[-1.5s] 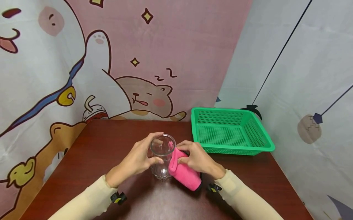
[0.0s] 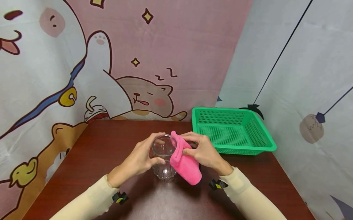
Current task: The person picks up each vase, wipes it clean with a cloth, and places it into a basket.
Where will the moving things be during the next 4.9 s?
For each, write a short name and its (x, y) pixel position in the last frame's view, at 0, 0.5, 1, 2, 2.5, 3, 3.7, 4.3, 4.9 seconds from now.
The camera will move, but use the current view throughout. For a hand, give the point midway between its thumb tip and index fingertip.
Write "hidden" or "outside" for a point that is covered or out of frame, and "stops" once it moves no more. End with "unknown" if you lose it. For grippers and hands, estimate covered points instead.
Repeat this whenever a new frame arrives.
pink cloth: (185, 161) (184, 161) (182, 163) (184, 171) (186, 175) (188, 180) (189, 180) (188, 180) (187, 176)
right hand: (182, 146) (181, 147) (179, 150) (178, 158) (181, 163) (183, 169) (183, 168) (183, 167) (181, 163)

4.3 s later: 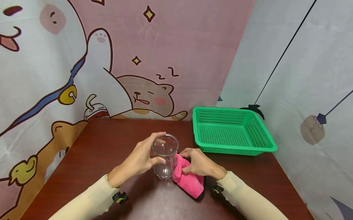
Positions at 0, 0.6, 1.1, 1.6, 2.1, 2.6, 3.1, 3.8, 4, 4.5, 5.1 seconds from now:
pink cloth: (189, 180) (187, 176) (187, 173) (185, 168) (183, 164) (186, 160) (188, 161) (195, 166) (198, 168) (212, 174) (229, 179)
right hand: (183, 166) (181, 163) (180, 158) (179, 153) (180, 149) (183, 145) (185, 147) (191, 152) (194, 154) (207, 161) (221, 166)

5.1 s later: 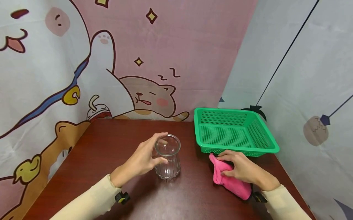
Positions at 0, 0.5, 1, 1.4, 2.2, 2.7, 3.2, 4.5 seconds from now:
right hand: (223, 167) (225, 168) (220, 171) (221, 168) (231, 154) (239, 141) (253, 135) (256, 135)

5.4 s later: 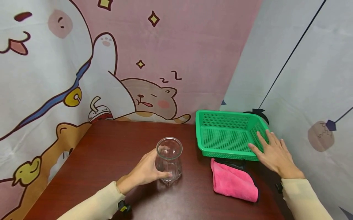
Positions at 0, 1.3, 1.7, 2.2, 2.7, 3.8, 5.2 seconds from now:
clear glass vase: (169, 161) (180, 147) (189, 139) (206, 128) (225, 122) (239, 123) (236, 135)
left hand: (174, 162) (184, 153) (189, 142) (204, 131) (224, 123) (239, 125) (232, 136)

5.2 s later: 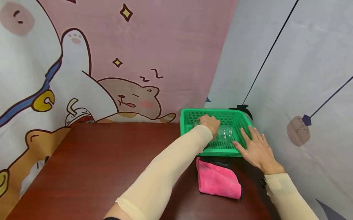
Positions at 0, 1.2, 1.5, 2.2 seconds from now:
left hand: (217, 134) (223, 131) (223, 130) (208, 132)

